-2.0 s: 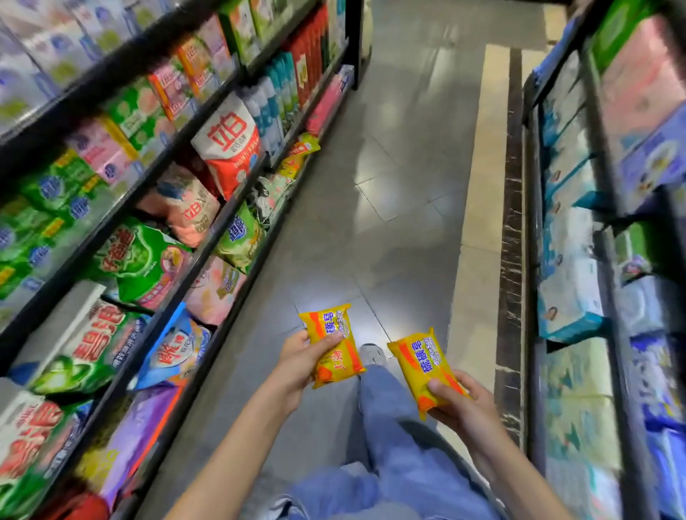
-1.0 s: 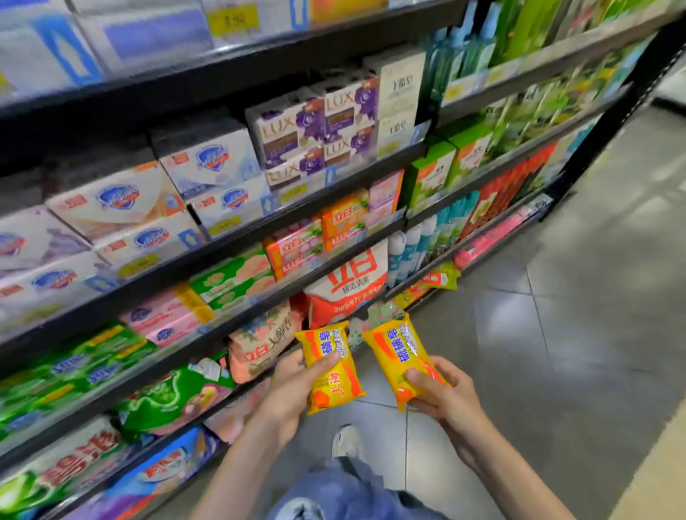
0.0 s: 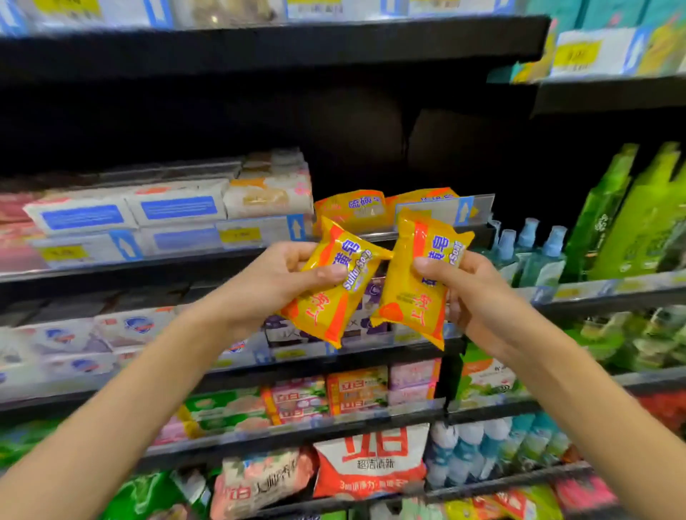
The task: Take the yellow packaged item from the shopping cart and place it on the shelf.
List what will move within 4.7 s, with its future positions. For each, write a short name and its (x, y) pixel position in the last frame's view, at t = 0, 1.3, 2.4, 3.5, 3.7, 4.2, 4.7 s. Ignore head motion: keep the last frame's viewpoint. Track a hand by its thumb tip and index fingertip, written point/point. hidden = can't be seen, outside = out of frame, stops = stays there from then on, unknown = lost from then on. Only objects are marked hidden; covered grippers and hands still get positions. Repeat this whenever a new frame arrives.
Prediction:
yellow sulfur soap packet: (334, 282) (352, 174) (347, 191) hidden hidden hidden hidden
yellow sulfur soap packet: (422, 278) (426, 156) (407, 191) hidden hidden hidden hidden
left hand: (357, 280)/(355, 271) (365, 171)/(363, 162) (359, 190)/(355, 192) outside/(297, 501) outside unknown
right hand: (409, 265)/(408, 259) (423, 147)/(427, 142) (406, 182)/(410, 174) outside/(372, 483) outside outside unknown

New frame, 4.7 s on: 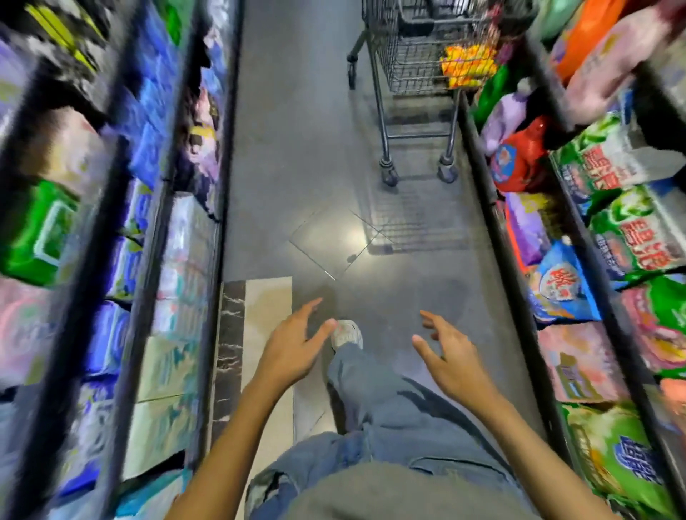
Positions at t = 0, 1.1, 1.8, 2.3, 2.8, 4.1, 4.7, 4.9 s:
yellow sulfur soap packet: hidden hidden hidden (465, 45) (465, 45) outside outside outside
yellow sulfur soap packet: hidden hidden hidden hidden hidden (476, 16) outside outside
left hand: (334, 317)/(322, 295) (250, 23)/(250, 24) outside outside (465, 11)/(463, 16) outside outside outside
right hand: (412, 336)/(419, 312) (301, 42)/(313, 44) outside outside (481, 14)/(475, 44) (476, 12)/(482, 17) outside outside

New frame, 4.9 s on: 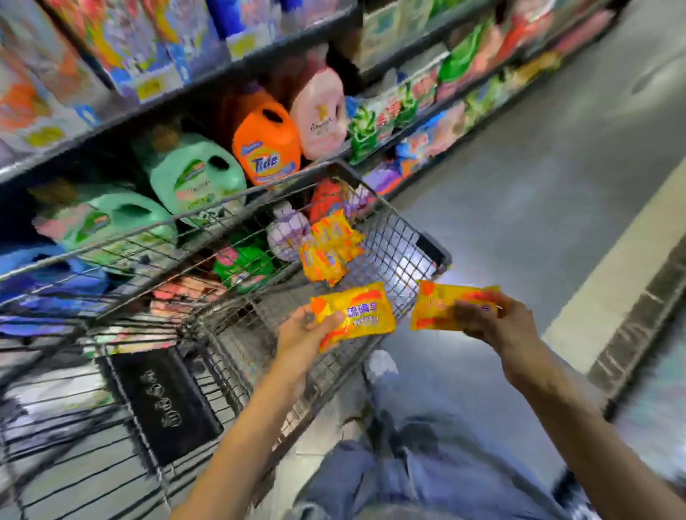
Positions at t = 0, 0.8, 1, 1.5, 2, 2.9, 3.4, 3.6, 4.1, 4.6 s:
yellow sulfur soap packet: (354, 314) (582, 251) (588, 227) (603, 123) (654, 51) outside outside outside outside outside
yellow sulfur soap packet: (456, 308) (668, 331) (681, 274) outside outside outside outside outside outside outside
left hand: (340, 314)/(332, 308) (570, 244)/(559, 237) (578, 221)/(566, 217) (597, 118)/(584, 122) (652, 42)/(635, 50) outside outside outside outside outside
right hand: (456, 303)/(462, 296) (670, 331)/(681, 330) (685, 270)/outside outside outside outside outside outside outside outside

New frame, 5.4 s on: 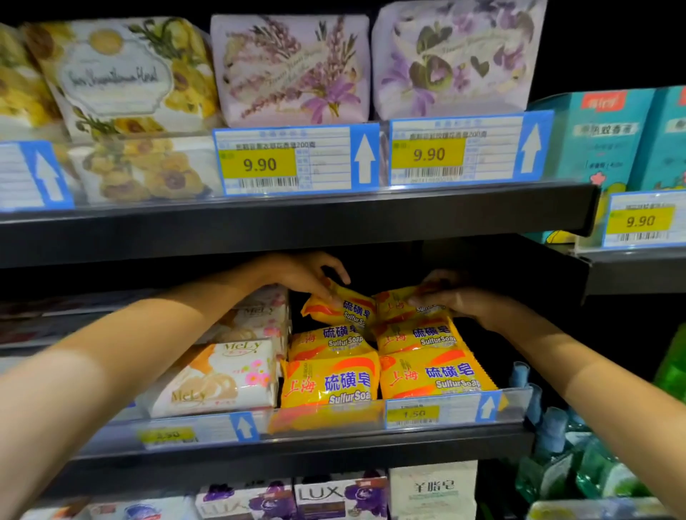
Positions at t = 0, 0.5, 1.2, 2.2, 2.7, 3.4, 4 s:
left hand: (340, 303)/(348, 286) (331, 318)/(332, 307) (384, 359)/(370, 286) unknown
right hand: (406, 305)/(415, 292) (395, 307)/(397, 302) (404, 344)/(400, 283) unknown

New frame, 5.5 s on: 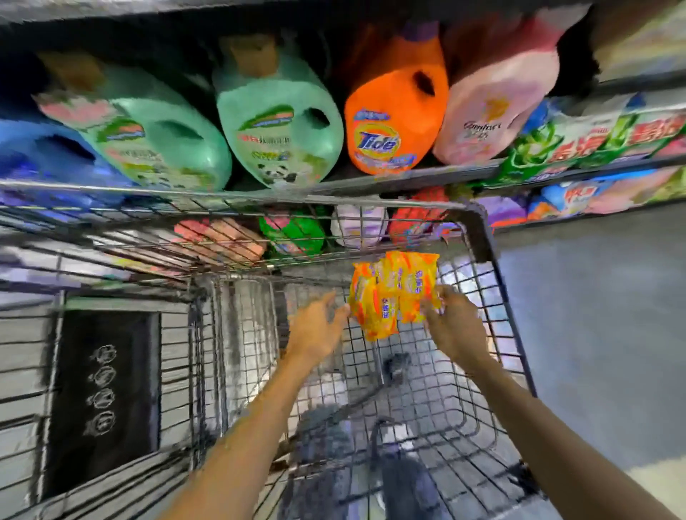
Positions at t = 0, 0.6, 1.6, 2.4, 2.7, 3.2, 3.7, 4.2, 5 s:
yellow sulfur soap packet: (362, 292) (362, 288) (349, 299) outside outside outside outside outside outside
yellow sulfur soap packet: (420, 284) (417, 280) (417, 305) outside outside outside outside outside outside
left hand: (343, 302)/(333, 296) (357, 300)/(353, 296) (354, 302)/(347, 299) outside outside outside outside outside outside
right hand: (418, 296)/(426, 297) (409, 275)/(418, 289) (407, 317)/(425, 308) outside outside outside outside outside outside

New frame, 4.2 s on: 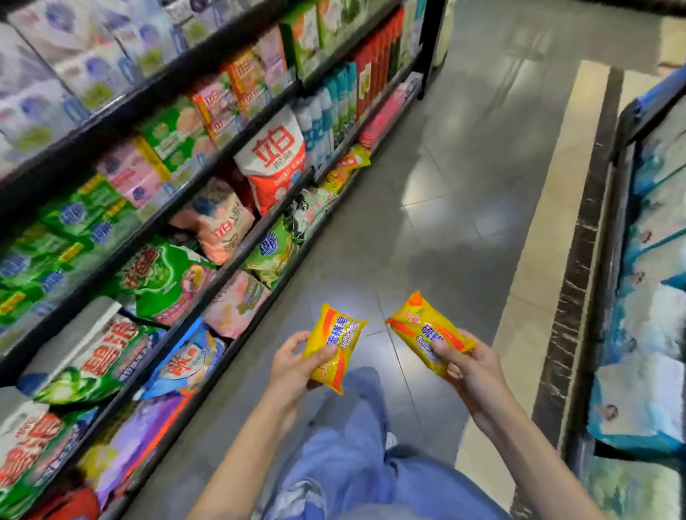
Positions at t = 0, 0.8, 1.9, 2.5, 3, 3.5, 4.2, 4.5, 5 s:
yellow sulfur soap packet: (333, 347) (327, 112) outside outside outside outside outside stops
yellow sulfur soap packet: (430, 335) (378, 109) outside outside outside outside outside stops
left hand: (336, 349)/(325, 337) (329, 116)/(317, 116) outside outside outside outside outside outside outside
right hand: (428, 348)/(432, 336) (381, 96)/(378, 118) outside outside outside outside outside outside outside

